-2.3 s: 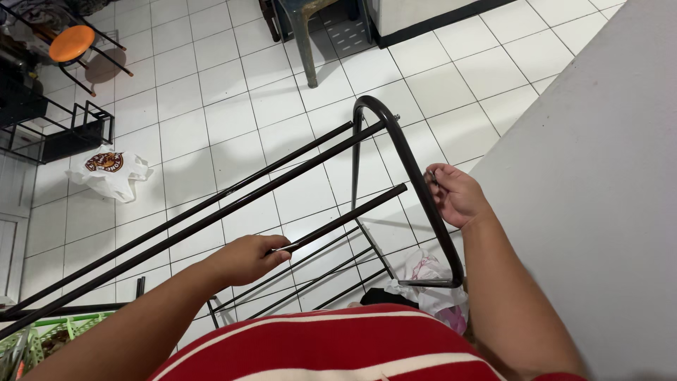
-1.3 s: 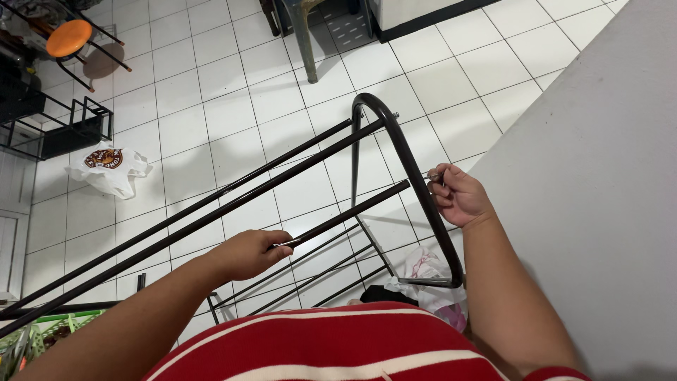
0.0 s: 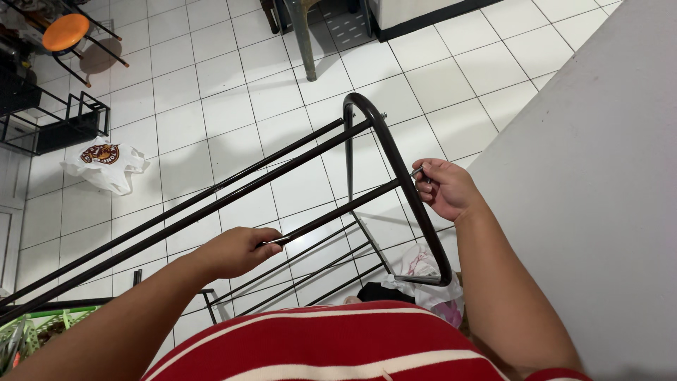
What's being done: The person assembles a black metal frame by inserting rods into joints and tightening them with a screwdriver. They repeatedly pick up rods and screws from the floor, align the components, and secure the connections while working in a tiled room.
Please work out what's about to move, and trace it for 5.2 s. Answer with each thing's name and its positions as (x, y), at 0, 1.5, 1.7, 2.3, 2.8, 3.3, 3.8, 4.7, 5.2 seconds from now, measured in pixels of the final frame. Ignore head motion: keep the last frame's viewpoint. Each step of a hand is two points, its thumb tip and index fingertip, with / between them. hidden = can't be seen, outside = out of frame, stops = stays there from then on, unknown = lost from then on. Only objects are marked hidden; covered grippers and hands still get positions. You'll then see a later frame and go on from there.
black-handled screwdriver: (270, 242) (267, 240) (265, 239) (270, 239) (279, 233) (260, 239) (267, 236) (270, 234) (271, 230)
left hand: (279, 249)/(280, 244) (278, 246)/(273, 237) (276, 244)/(272, 234) (281, 244)/(276, 235) (287, 239)/(283, 231) (269, 245)/(266, 234) (275, 243)/(272, 235) (279, 240)/(275, 232) (278, 237)/(276, 229)
right hand: (425, 164)/(417, 167) (413, 161)/(409, 170) (414, 162)/(409, 170) (415, 162)/(410, 169) (409, 168)/(407, 175) (414, 165)/(410, 174) stops

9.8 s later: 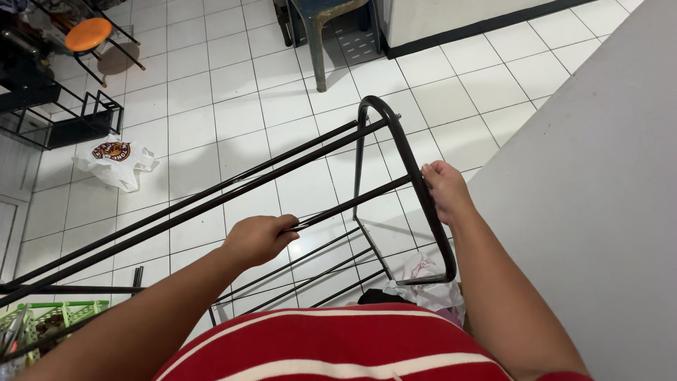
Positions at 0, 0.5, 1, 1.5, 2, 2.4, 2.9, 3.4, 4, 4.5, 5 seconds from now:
small silver screw: hidden hidden hidden hidden (411, 179) hidden hidden hidden (430, 171) stops
left hand: (296, 234)/(294, 227) (306, 241)/(307, 232) (301, 236)/(301, 229) (285, 231)/(283, 225) (287, 237)/(285, 230) (283, 237)/(281, 231) (288, 235)/(286, 229) (287, 236)/(284, 231) (306, 229)/(301, 226) (302, 231)/(298, 227) (300, 231)/(297, 228)
right hand: (424, 166)/(423, 176) (416, 167)/(417, 176) (415, 169)/(417, 179) (414, 169)/(416, 179) (413, 172)/(412, 175) (412, 166)/(415, 183) (412, 165)/(414, 180) (409, 165)/(416, 180) (434, 164)/(428, 172) (429, 164)/(433, 175) (439, 159)/(429, 165)

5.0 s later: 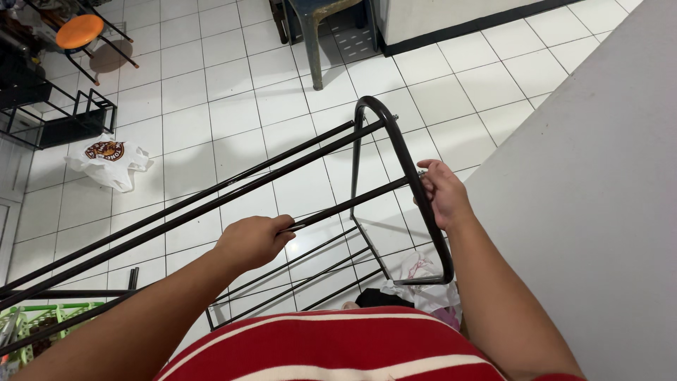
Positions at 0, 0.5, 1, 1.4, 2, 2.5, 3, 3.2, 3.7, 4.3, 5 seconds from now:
black metal rack frame: (279, 173) (279, 174) (279, 173) (277, 174) (277, 172) (254, 188) (214, 207) (218, 202) (188, 209) (123, 241) (65, 276)
black metal rod: (303, 223) (303, 224) (302, 224) (301, 226) (301, 227) (301, 229) (220, 266) (239, 260) (272, 234) (136, 304) (109, 334)
black-handled screwdriver: (288, 230) (288, 231) (288, 230) (287, 232) (288, 232) (296, 232) (287, 227) (195, 246) outside outside outside
left hand: (291, 235)/(288, 231) (293, 237)/(288, 233) (292, 236)/(287, 231) (292, 237)/(289, 232) (290, 239)/(285, 236) (301, 239)/(296, 233) (290, 233)/(287, 226) (200, 249)/(201, 248) outside/(0, 371) (3, 379)/(8, 373) outside/(0, 380)
right hand: (432, 164)/(422, 169) (419, 165)/(424, 178) (422, 168)/(419, 170) (420, 166)/(421, 176) (417, 164)/(426, 179) (385, 175)/(392, 161) (344, 220)/(351, 209) (352, 215)/(361, 202) (390, 193)/(393, 182) (138, 309)/(143, 306) outside

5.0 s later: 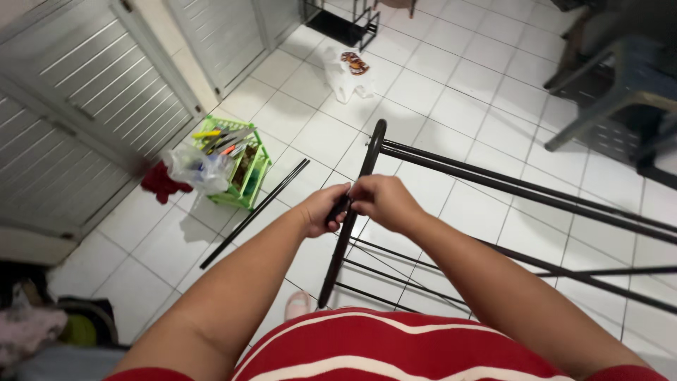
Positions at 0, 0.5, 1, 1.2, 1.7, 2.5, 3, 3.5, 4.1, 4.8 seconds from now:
black metal rack frame: (518, 190) (512, 175) (511, 177) (510, 176) (510, 173) (511, 171) (506, 166) stops
black metal rod: (508, 254) (500, 232) (500, 234) (499, 234) (503, 233) stops
black-handled screwdriver: (338, 207) (340, 195) (344, 198) (344, 196) (346, 182) (340, 178) (345, 177) (346, 175) (344, 177) (342, 179)
left hand: (348, 184)/(352, 199) (354, 173)/(355, 189) stops
right hand: (354, 206)/(353, 195) (349, 187)/(352, 176) (350, 188)/(360, 176) (352, 193)/(371, 186) (358, 201)/(372, 185) (365, 189)/(378, 194) (367, 185)/(374, 183) stops

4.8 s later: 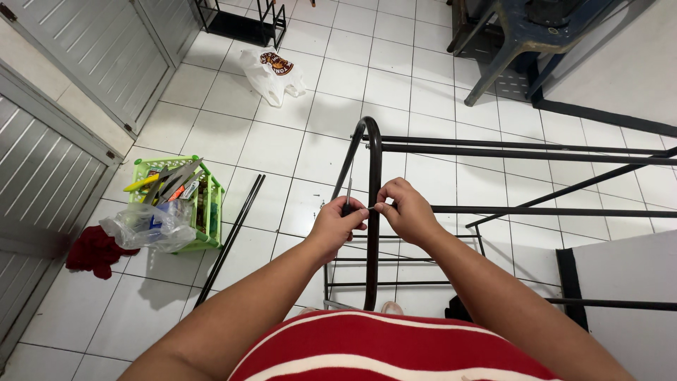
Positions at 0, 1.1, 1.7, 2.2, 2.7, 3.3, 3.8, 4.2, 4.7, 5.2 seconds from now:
black metal rack frame: (512, 155) (499, 152) (498, 155) (497, 157) (497, 158) (499, 157) stops
black metal rod: (529, 211) (521, 209) (520, 211) (517, 213) (516, 214) (514, 207) stops
black-handled screwdriver: (347, 206) (334, 201) stops
small silver screw: (370, 208) (360, 207) stops
left hand: (367, 212)/(362, 209) (348, 203)/(347, 203) (350, 205)/(349, 205) (352, 207)/(351, 207) (354, 206)/(352, 206) (348, 208)/(346, 208) (347, 210)/(345, 209) (346, 207)/(345, 208) (347, 208)/(348, 207) (354, 210)/(351, 209)
right hand: (378, 207)/(382, 205) (386, 213)/(383, 199) (386, 215)/(384, 200) (386, 216)/(384, 200) (385, 213)/(382, 197) (385, 206)/(379, 191) stops

